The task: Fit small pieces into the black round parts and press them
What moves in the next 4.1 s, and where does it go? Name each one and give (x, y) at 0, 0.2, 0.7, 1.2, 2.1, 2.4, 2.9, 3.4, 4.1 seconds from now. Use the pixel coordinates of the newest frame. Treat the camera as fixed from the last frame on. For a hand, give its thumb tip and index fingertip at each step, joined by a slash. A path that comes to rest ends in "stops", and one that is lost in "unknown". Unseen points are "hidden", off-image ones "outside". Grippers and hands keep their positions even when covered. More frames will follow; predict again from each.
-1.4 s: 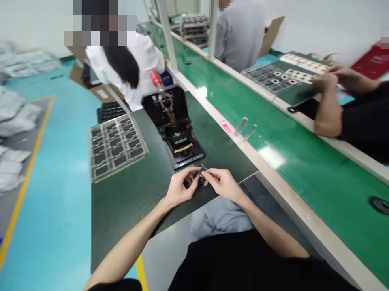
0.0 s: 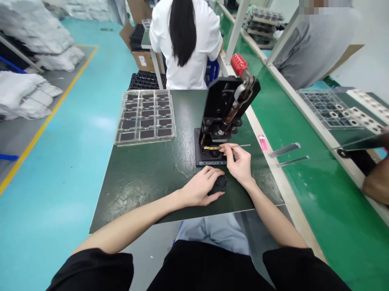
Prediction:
thin metal tweezers: (238, 145) (237, 144) (255, 146) (246, 169) (244, 171) (238, 173) (237, 166) (242, 185) (243, 187)
left hand: (223, 193)/(226, 177) (225, 193)/(225, 175) (222, 191)/(224, 174) (224, 193)/(223, 173) (223, 190)/(223, 171) (222, 190)/(222, 170) (221, 188)/(220, 172) (230, 191)/(232, 178) (234, 205)/(231, 206)
right hand: (226, 146)/(220, 150) (226, 147)/(220, 150) (232, 149)/(228, 152) (228, 172)/(228, 178) (227, 173)/(226, 179) (225, 175)/(224, 178) (226, 172)/(226, 178) (246, 175)/(237, 163) (248, 187)/(247, 176)

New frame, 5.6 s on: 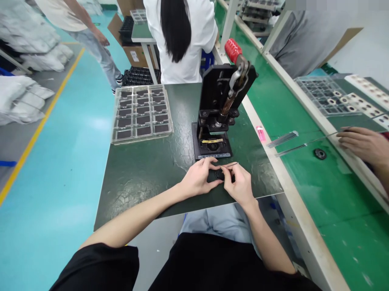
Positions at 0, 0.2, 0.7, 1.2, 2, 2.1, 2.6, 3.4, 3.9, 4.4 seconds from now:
black round plastic part: (218, 175) (217, 174) (218, 160) (209, 144) stops
thin metal tweezers: (229, 165) (229, 162) (276, 181) (272, 181) (255, 174) (254, 174) (254, 175) (255, 176) (254, 176) (256, 173)
red-handled press lever: (233, 51) (233, 51) (233, 51) (233, 51) (233, 47) (233, 46) (266, 83) (249, 61) (228, 127) (228, 52)
left hand: (220, 182)/(217, 164) (220, 182)/(216, 165) (217, 167)/(208, 151) (209, 150)/(202, 140) unknown
right hand: (224, 168)/(223, 174) (222, 167)/(223, 174) (263, 174)/(260, 173) (262, 175)/(259, 172) (254, 173)/(248, 168) (254, 173)/(248, 168) (254, 172)/(249, 166) (256, 172)/(250, 166) (255, 172)/(249, 166) (254, 168)/(251, 161)

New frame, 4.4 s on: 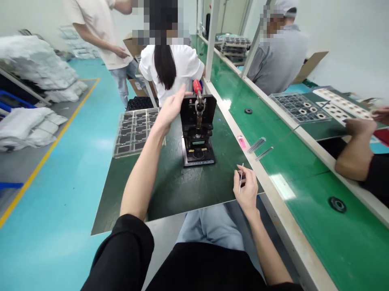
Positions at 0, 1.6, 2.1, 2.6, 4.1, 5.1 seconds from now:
black round plastic part: (198, 154) (300, 158) (293, 162) (283, 168) stops
black round plastic part: (248, 111) (248, 111) (248, 111) hidden (201, 176) (202, 178)
thin metal tweezers: (241, 178) (307, 158) hidden hidden (217, 145) (233, 152)
left hand: (182, 87)/(188, 97) (190, 145)/(188, 143) (187, 147)/(186, 144) (186, 148)/(178, 142) (213, 183)/(212, 173) (214, 189)/(211, 174)
right hand: (238, 173)/(236, 167) (294, 160)/(304, 163) unknown

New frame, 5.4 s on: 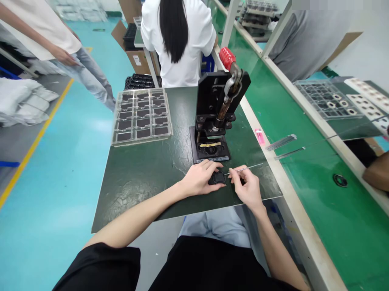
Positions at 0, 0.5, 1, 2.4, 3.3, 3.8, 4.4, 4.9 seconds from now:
thin metal tweezers: (244, 169) (241, 170) (231, 170) (237, 175) stops
right hand: (229, 170)/(230, 176) (229, 172)/(228, 177) (224, 173)/(225, 180) (241, 177)/(237, 171) (236, 177)/(244, 168) (233, 176)/(233, 179) (233, 178)/(231, 179) (231, 177)/(230, 181)

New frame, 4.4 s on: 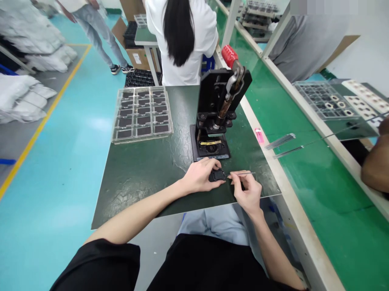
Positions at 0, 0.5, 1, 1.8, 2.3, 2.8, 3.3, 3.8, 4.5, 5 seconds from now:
black round plastic part: (219, 175) (219, 175) (218, 175) (204, 146) (207, 148) (212, 148) stops
thin metal tweezers: (241, 174) (239, 174) (231, 171) (251, 172) (250, 173) hidden hidden hidden hidden (218, 146)
red-handled press lever: (230, 56) (230, 56) (230, 56) (230, 56) (230, 56) (230, 56) (238, 49) (234, 55) (229, 61) (227, 58)
left hand: (222, 182)/(218, 170) (222, 183)/(219, 170) (222, 182)/(219, 168) (216, 146)/(202, 144) (207, 154)/(204, 152) (211, 159)/(194, 132) (212, 160)/(195, 131) (212, 159)/(194, 132) stops
right hand: (233, 176)/(231, 177) (231, 176)/(230, 179) (226, 175)/(228, 182) (245, 171)/(239, 167) (244, 172)/(237, 167) (312, 78)/(282, 73) (218, 33)/(223, 46) unknown

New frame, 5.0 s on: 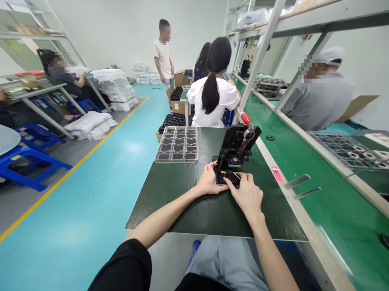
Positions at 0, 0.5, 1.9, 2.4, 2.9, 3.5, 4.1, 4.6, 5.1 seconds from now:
black round plastic part: (232, 177) (243, 180) (349, 182) stops
black round plastic part: (270, 137) (270, 137) (279, 146) hidden hidden (235, 193) (233, 195) (234, 196) (237, 195)
thin metal tweezers: (238, 176) (245, 178) hidden hidden hidden (270, 193) (249, 174) (243, 175) (256, 194)
left hand: (229, 188)/(219, 163) (226, 186)/(215, 162) (221, 184)/(212, 162) (224, 188)/(215, 165) (238, 199)/(236, 194) (232, 200)/(238, 197) (239, 214)/(238, 196) stops
right hand: (227, 179)/(236, 176) (237, 181)/(241, 177) (273, 152)/(274, 146) unknown

